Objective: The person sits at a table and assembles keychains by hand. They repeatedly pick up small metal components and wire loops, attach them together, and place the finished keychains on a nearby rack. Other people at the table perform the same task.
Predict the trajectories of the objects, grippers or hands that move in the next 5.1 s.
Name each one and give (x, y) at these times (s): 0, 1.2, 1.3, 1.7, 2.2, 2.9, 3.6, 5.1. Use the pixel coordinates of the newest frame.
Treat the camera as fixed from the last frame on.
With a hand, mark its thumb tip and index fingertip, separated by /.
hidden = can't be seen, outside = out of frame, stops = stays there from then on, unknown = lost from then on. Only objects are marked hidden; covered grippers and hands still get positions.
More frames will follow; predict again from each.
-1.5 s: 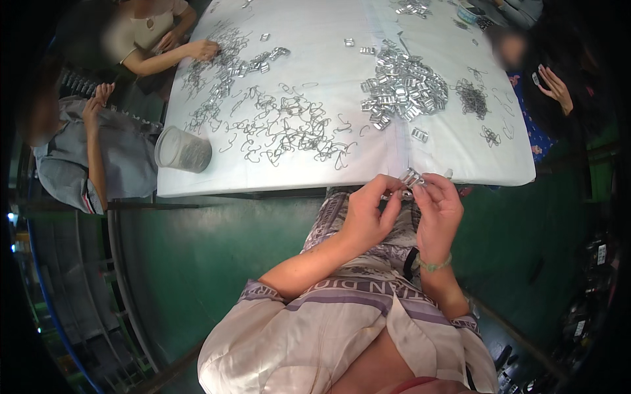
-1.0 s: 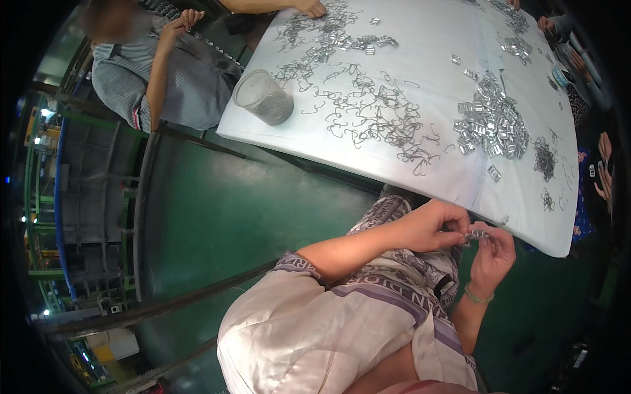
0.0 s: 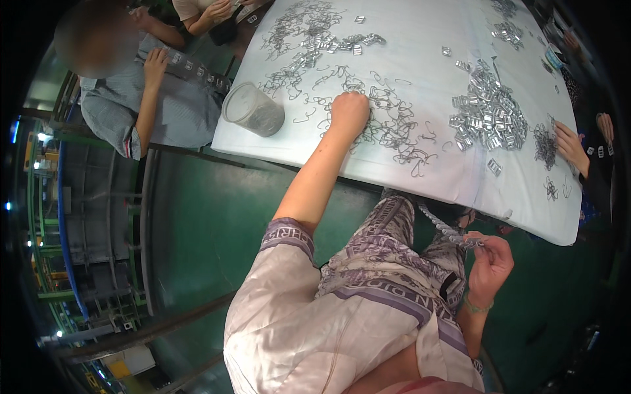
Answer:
long chain of metal buckles: (449, 231) (469, 225) (469, 227) (468, 235) (465, 229) (473, 231) (466, 238) (469, 231)
silver metal buckle: (494, 167) (494, 167) (494, 167) (494, 167) (490, 172) (484, 215) (484, 236) (474, 222)
small wire loop: (363, 98) (465, 221) (466, 222) hidden hidden hidden hidden hidden
small wire loop: hidden hidden hidden hidden hidden hidden (385, 108) (477, 218)
left hand: (360, 108)/(359, 108) (460, 221)/(463, 218) (460, 222)/(465, 219) (459, 227)/(463, 226) (460, 217)/(463, 216) (468, 223)/(468, 217) (381, 115)/(382, 112) (469, 216)/(472, 214)
right hand: (474, 247)/(482, 241) (468, 230)/(477, 221) (467, 231)/(477, 221) (487, 201)/(494, 191) (491, 183)/(490, 185) (486, 223)/(489, 220) (483, 240)/(484, 235) (480, 230)/(477, 227)

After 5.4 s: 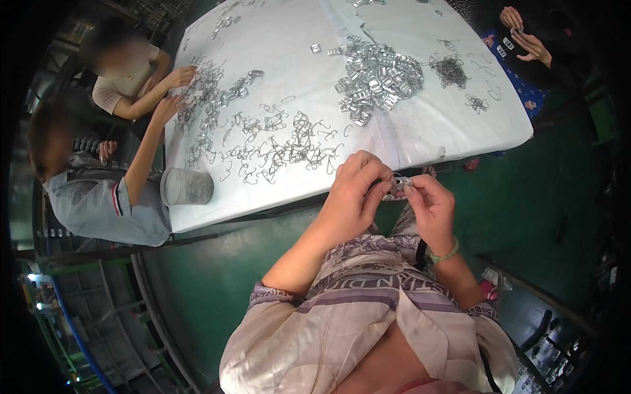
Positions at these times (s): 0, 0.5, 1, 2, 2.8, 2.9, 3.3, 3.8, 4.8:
long chain of metal buckles: (396, 190) (397, 188) (394, 189) (385, 190) (399, 182) (401, 183) (415, 196) (403, 215) (408, 188)
silver metal buckle: (399, 183) (397, 183) (394, 186) (383, 188) hidden hidden hidden hidden hidden
silver metal buckle: hidden hidden hidden (408, 105) (406, 165) (406, 166) (418, 181) (437, 200) (446, 163)
left hand: (383, 184)/(385, 180) (382, 184)/(383, 178) (382, 185)/(385, 181) (372, 188)/(374, 182) (390, 181)/(390, 178) (393, 183)/(392, 179) (405, 201)/(405, 194) (293, 136)/(294, 133) (276, 121)/(272, 121)
right hand: (406, 187)/(405, 185) (403, 186)/(404, 183) (421, 164)/(418, 156) (402, 107)/(408, 111) (416, 175)/(416, 173) (417, 176)/(417, 173) (424, 180)/(419, 174) (446, 198)/(436, 192) (454, 168)/(448, 159)

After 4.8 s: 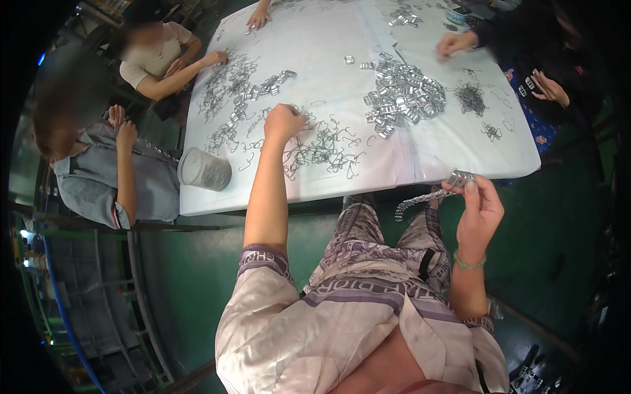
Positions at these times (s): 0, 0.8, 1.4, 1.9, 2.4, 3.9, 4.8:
long chain of metal buckles: (424, 198) (438, 195) (427, 201) (487, 208) (535, 234) hidden hidden
silver metal buckle: (460, 178) (459, 186) (509, 188) (592, 215) hidden hidden hidden
bent wire hook: (301, 117) (464, 169) (522, 181) (606, 238) hidden hidden hidden
left hand: (304, 121)/(300, 121) (453, 180)/(451, 175) (503, 190)/(509, 185) outside outside outside outside
right hand: (467, 184)/(463, 175) (457, 195)/(460, 186) (497, 181)/(506, 170) (593, 223)/(597, 212) unknown

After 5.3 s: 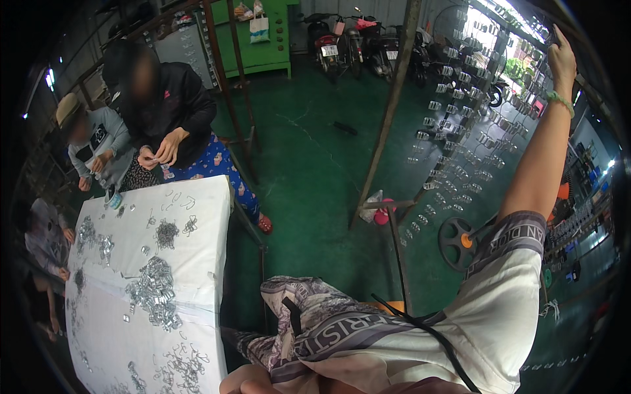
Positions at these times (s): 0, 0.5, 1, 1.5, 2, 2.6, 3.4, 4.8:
long chain of metal buckles: (496, 148) (446, 185) (446, 185) (446, 185) (446, 185) (446, 185) hidden hidden
short chain of metal buckles: (419, 223) (419, 223) (419, 223) (419, 223) (404, 222) (394, 225) (247, 261) (191, 352)
left hand: outside outside outside/(223, 390) outside/(225, 386) outside/(229, 382) (272, 386)/(253, 373) (259, 283)/(255, 280) (224, 335)/(221, 335)

